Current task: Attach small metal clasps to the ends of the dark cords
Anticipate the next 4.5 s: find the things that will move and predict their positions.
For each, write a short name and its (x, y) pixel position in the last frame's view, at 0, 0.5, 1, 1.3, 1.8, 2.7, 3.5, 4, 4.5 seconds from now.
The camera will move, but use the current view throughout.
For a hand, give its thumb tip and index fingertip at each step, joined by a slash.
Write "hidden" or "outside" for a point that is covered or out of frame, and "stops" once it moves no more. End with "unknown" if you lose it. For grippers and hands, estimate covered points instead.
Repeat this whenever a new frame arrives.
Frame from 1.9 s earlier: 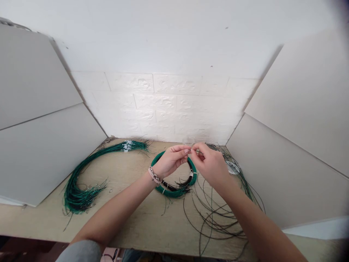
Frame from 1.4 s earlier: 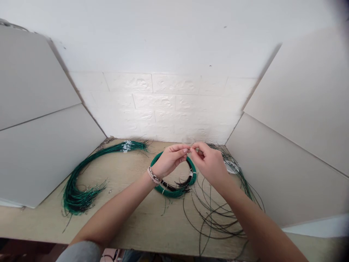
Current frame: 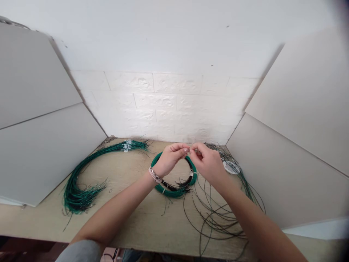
dark cord with metal clasp: (210, 195) (209, 194) (209, 193) (210, 192) (208, 190) (207, 190) (202, 187) (195, 189) (199, 183)
left hand: (189, 150)/(190, 150) (189, 150)/(190, 149) (188, 149)/(188, 153) (186, 145)/(186, 151) (182, 144)/(183, 142) (189, 151)/(190, 152) (185, 144)/(185, 149) (175, 135)/(175, 139) (139, 115)/(141, 118)
right hand: (192, 152)/(191, 153) (191, 151)/(190, 151) (188, 152)/(187, 151) (191, 151)/(190, 153) (194, 149)/(192, 152) (192, 150)/(186, 152) (189, 151)/(189, 158) (186, 148)/(185, 156) (182, 155)/(177, 161)

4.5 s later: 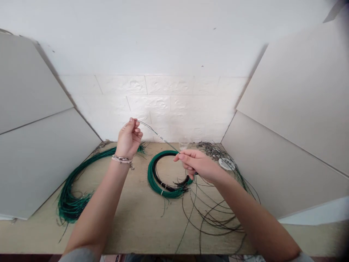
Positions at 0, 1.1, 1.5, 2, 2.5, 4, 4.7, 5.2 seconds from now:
dark cord with metal clasp: (196, 182) (269, 167) hidden hidden hidden hidden hidden hidden
left hand: (133, 118)/(136, 121) (210, 135)/(212, 135) (197, 150)/(199, 148) (184, 166)/(188, 163) (185, 167)/(185, 166) (185, 167)/(185, 165) stops
right hand: (178, 156)/(174, 162) (259, 207)/(267, 224) (239, 194)/(253, 215) (190, 163)/(187, 162) (192, 167)/(191, 166) (190, 165)/(190, 166) stops

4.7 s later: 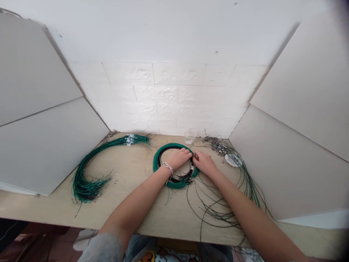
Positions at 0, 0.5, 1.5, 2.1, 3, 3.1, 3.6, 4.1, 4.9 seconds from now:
left hand: (190, 159)/(190, 158) (189, 157)/(189, 157) (187, 155)/(188, 154) (188, 156)/(190, 152) (191, 152)/(193, 145) (192, 153)/(192, 146) (194, 159)/(196, 156) stops
right hand: (195, 158)/(194, 159) (194, 157)/(194, 159) (194, 158)/(191, 158) (189, 156)/(188, 159) (198, 145)/(195, 159) (198, 150)/(200, 158) (199, 158)/(201, 163) (198, 159)/(199, 164) (195, 158)/(196, 161)

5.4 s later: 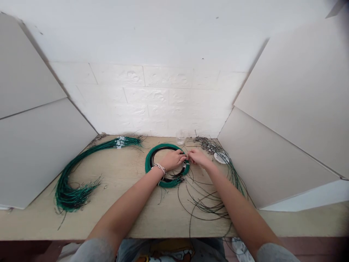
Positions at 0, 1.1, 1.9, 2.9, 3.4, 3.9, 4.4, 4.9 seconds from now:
thin dark green cord strands: hidden (175, 164) (177, 153) (245, 163) (179, 205) (176, 208) (181, 204) (176, 202)
left hand: (186, 158)/(185, 159) (178, 148)/(175, 149) (171, 148)/(171, 151) (167, 150)/(167, 142) (172, 157)/(182, 162) (174, 145)/(188, 154) (170, 131)/(179, 141) (181, 140)/(180, 153)
right hand: (189, 154)/(188, 158) (178, 153)/(178, 164) (176, 141)/(174, 144) (348, 127)/outside (160, 163)/(172, 178) (162, 157)/(170, 174) (169, 153)/(170, 167) (182, 134)/(180, 140)

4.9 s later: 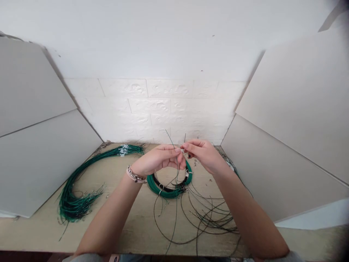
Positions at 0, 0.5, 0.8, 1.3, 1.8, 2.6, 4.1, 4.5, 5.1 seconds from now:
thin dark green cord strands: (176, 215) (172, 211) (168, 213) (168, 203) (167, 210) (164, 209) (151, 210) stops
left hand: (182, 150)/(181, 163) (179, 143)/(185, 146) (172, 133)/(182, 143) (183, 142)/(185, 151) (189, 156)/(193, 165) (185, 146)/(182, 153) (175, 138)/(176, 143) (174, 138)/(176, 144) (175, 141)/(175, 146)
right hand: (183, 144)/(181, 149) (191, 139)/(189, 144) (188, 145)/(189, 151) (182, 149)/(186, 156) (182, 150)/(183, 155) (184, 140)/(183, 143) unknown

